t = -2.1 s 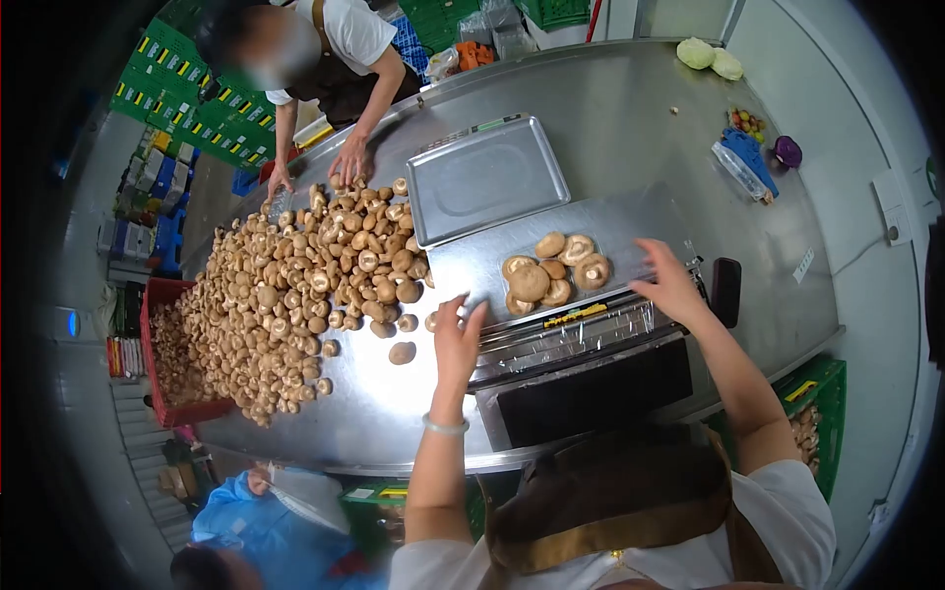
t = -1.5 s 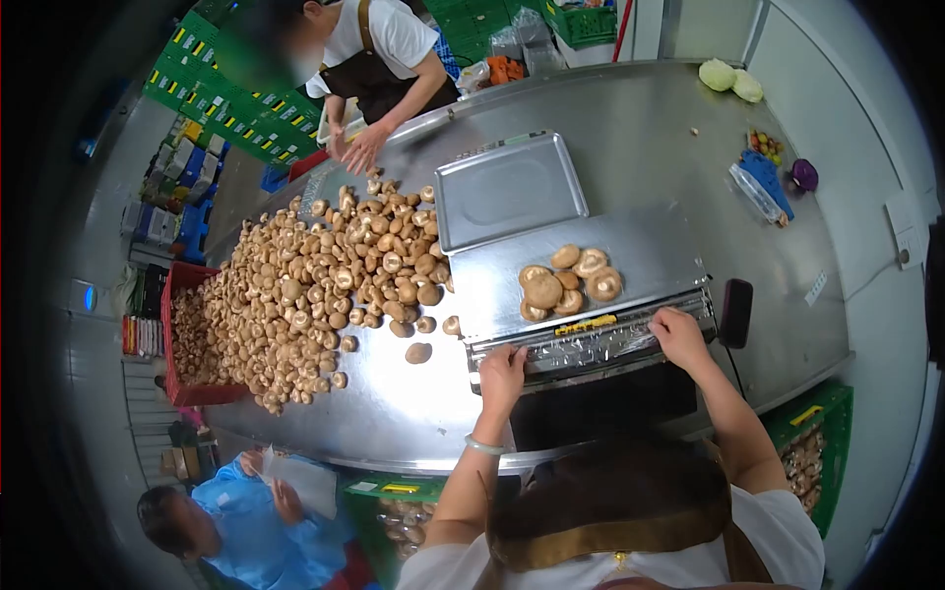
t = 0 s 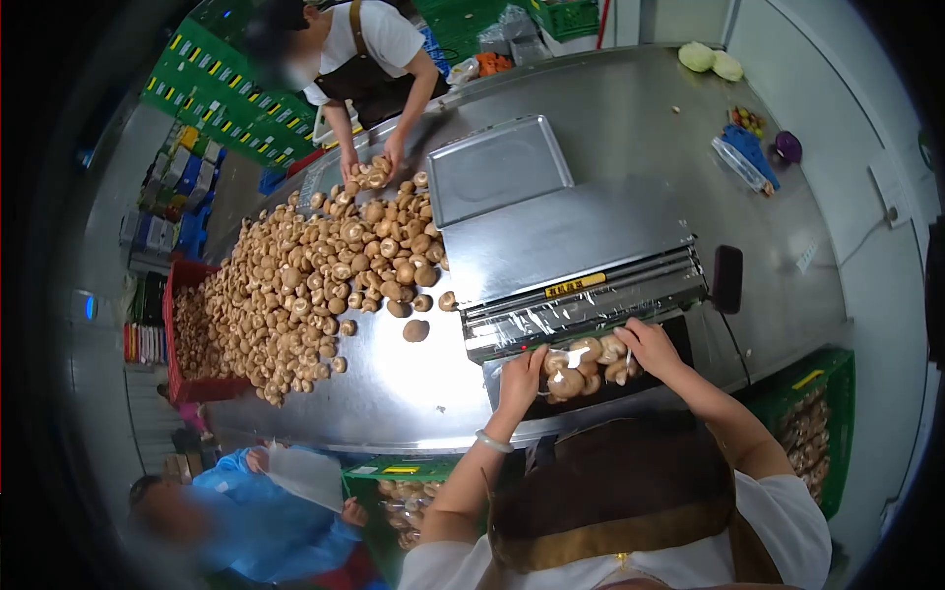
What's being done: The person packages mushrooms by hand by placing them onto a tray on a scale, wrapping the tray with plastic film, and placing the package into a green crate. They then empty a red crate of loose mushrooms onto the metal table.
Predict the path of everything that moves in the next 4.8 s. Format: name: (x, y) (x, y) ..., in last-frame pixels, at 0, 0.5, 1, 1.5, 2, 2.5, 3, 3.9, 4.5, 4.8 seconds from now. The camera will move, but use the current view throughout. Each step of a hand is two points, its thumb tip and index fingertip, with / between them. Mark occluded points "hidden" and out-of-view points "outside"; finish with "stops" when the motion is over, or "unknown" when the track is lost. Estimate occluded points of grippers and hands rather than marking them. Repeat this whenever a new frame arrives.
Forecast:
clear tray of mushrooms: (586, 366) (609, 395) (649, 431) (571, 487) (420, 546) (475, 572) (430, 568) hidden hidden hidden
clear tray of mushrooms: (369, 174) (369, 174) (369, 174) (369, 174) (369, 174) (369, 174) (369, 174) (468, 153) (546, 219) (560, 235)
left hand: (542, 350)/(536, 366) (532, 379)/(524, 381) (644, 395)/(643, 372) (558, 510)/(581, 472) (418, 553)/(408, 544) (467, 572)/(468, 576) (459, 557)/(457, 564) (457, 176)/(434, 151) (535, 259)/(502, 213) (546, 275)/(524, 218)
right hand: (620, 332)/(628, 337) (688, 373)/(693, 368) (640, 428)/(641, 419) (578, 491)/(570, 451) (429, 548)/(401, 531) (446, 541)/(443, 527) (490, 501)/(490, 484) (495, 154)/(503, 125) (579, 238)/(580, 195) (606, 225)/(601, 208)

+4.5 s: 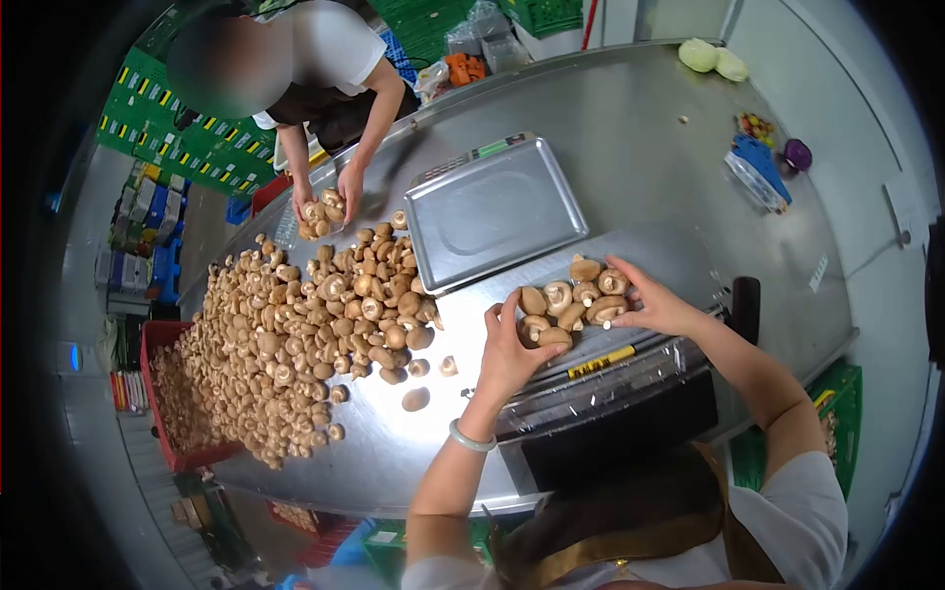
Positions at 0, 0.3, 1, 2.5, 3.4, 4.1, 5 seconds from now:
clear tray of mushrooms: (574, 302) (589, 319) (585, 326) (599, 372) (633, 456) (676, 532) outside
clear plastic wrapping film: (591, 391) (591, 391) (591, 391) (597, 366) (607, 381) stops
left hand: (559, 346)/(514, 288) (573, 364)/(544, 299) (507, 384)/(483, 374) (543, 369)/(541, 372) (558, 463)/(549, 471) (669, 508)/(673, 494) outside
right hand: (611, 317)/(606, 257) (643, 300)/(637, 280) (685, 327)/(693, 310) (645, 326)/(643, 330) (697, 421)/(700, 413) (665, 530)/(652, 520) outside

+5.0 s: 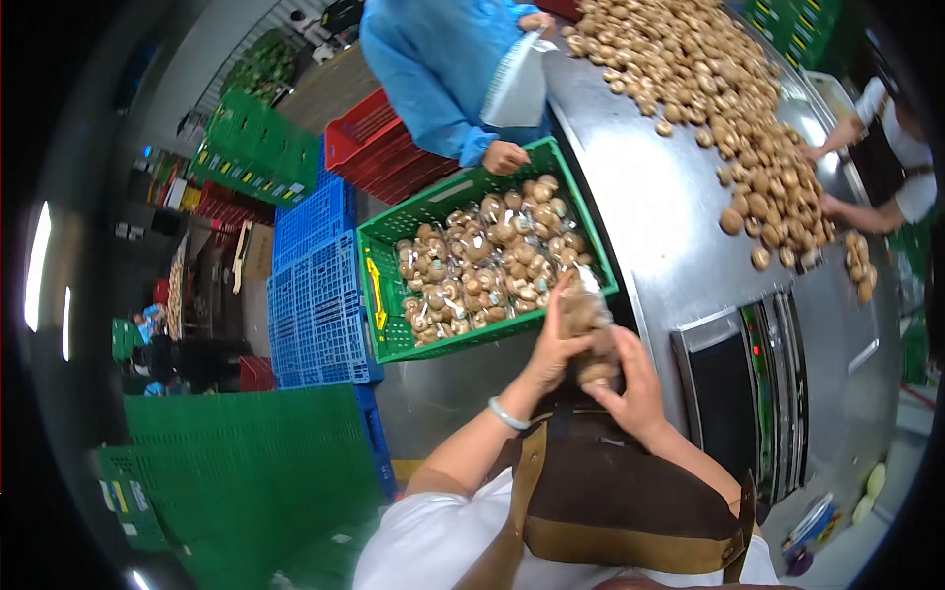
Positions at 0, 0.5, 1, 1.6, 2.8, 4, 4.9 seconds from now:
clear tray of mushrooms: (586, 330) (384, 252) (388, 246) (403, 252) hidden hidden hidden
clear tray of mushrooms: (859, 265) (859, 265) (859, 265) (859, 265) (859, 265) (836, 387) (848, 391)
clear plastic wrapping film: (783, 406) (783, 406) (783, 406) (783, 406) (783, 406) (783, 406) (811, 416)
left hand: (591, 340)/(567, 289) (384, 248)/(368, 242) (397, 244)/(370, 240) (410, 249)/(386, 240) (849, 260)/(863, 227) (824, 381)/(852, 357) (825, 342)/(816, 342)
right hand: (590, 387)/(616, 333) (453, 270)/(448, 255) (425, 266)/(420, 258) (428, 267)/(420, 258) (862, 378)/(869, 370) (821, 420)/(834, 413) (818, 475)/(809, 479)

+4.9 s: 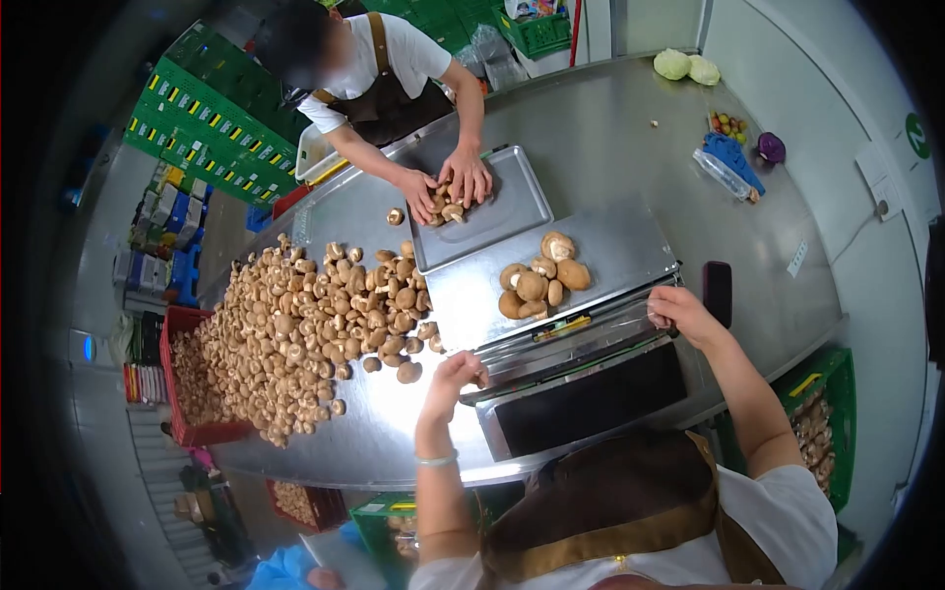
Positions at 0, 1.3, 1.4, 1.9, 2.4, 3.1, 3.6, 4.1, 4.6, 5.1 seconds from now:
clear tray of mushrooms: (542, 277) (581, 400) (583, 406) (586, 411) (619, 427) (543, 539) outside outside outside hidden
clear plastic wrapping film: (569, 342) (574, 367) (575, 369) (565, 348) stops
left hand: (476, 355)/(478, 369) (518, 376)/(523, 393) (524, 383)/(527, 399) (525, 415)/(518, 420) (581, 402)/(588, 386) (551, 509)/(568, 502) outside outside outside (419, 569)/(414, 568)
right hand: (648, 299)/(653, 312) (619, 340)/(622, 355) (620, 349)/(622, 366) (633, 379)/(639, 373) (661, 408)/(655, 407) (591, 547)/(552, 506) outside (491, 559)/(484, 555) (500, 543)/(494, 540) (507, 510)/(503, 507)

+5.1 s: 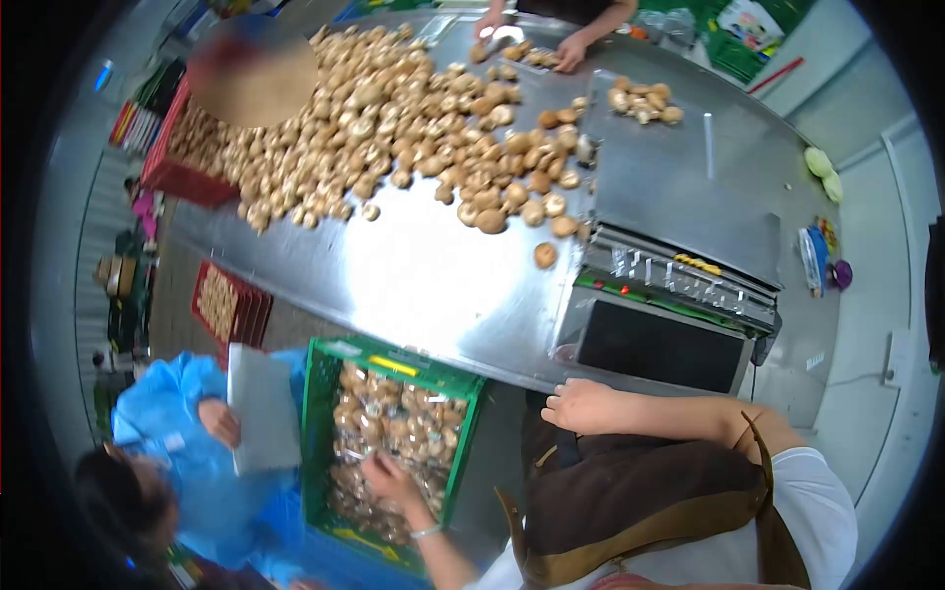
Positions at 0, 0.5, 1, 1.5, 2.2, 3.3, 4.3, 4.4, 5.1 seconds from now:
clear tray of mushrooms: (644, 102) (644, 102) (655, 105) (709, 210) (718, 207) (718, 217) (710, 226) stops
clear plastic wrapping film: (679, 280) (679, 280) (679, 280) (679, 280) (679, 280) (679, 280) (683, 289) (678, 288) (683, 229)
left hand: (380, 456)/(373, 452) (611, 115)/(584, 85) (649, 114)/(629, 76) (693, 226)/(680, 170) (702, 223)/(703, 216) (713, 234)/(727, 188) (631, 249)/(615, 249) (645, 263)/(629, 263) (688, 178)/(680, 177)
right hand: (565, 421)/(559, 415) (716, 183)/(715, 165) (677, 115)/(684, 99) (740, 231)/(753, 207) (741, 252)/(751, 242) (739, 203)/(737, 192) (767, 295)/(771, 298) (744, 297)/(750, 302) (738, 204)/(738, 208)

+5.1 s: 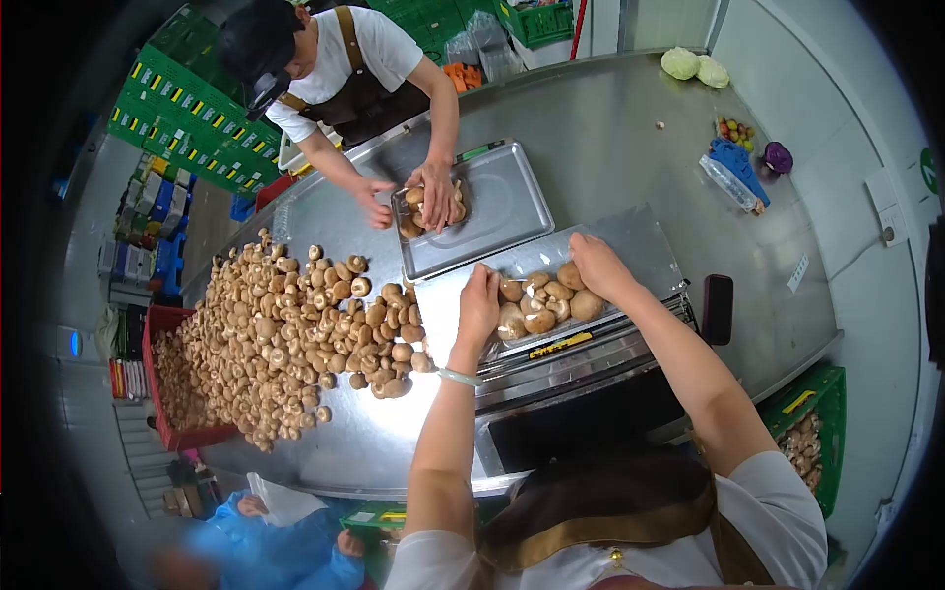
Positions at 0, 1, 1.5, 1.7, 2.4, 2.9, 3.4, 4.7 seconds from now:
clear tray of mushrooms: (543, 301) (589, 428) (619, 448) (632, 435) (591, 556) (411, 551) (395, 530) hidden
clear plastic wrapping film: (543, 301) (569, 379) (559, 356) (559, 356) (559, 356) hidden hidden hidden
left hand: (497, 275)/(491, 278) (543, 412)/(536, 423) (533, 429)/(524, 433) (579, 416)/(594, 398) (577, 547)/(610, 555) (391, 560)/(393, 549) (374, 532)/(370, 543) (428, 223)/(399, 196)
right hand: (572, 250)/(578, 250) (621, 388)/(629, 394) (693, 429)/(700, 423) (685, 425)/(690, 422) (621, 535)/(615, 512) (419, 566)/(397, 555) (467, 532)/(463, 525) (434, 194)/(462, 170)

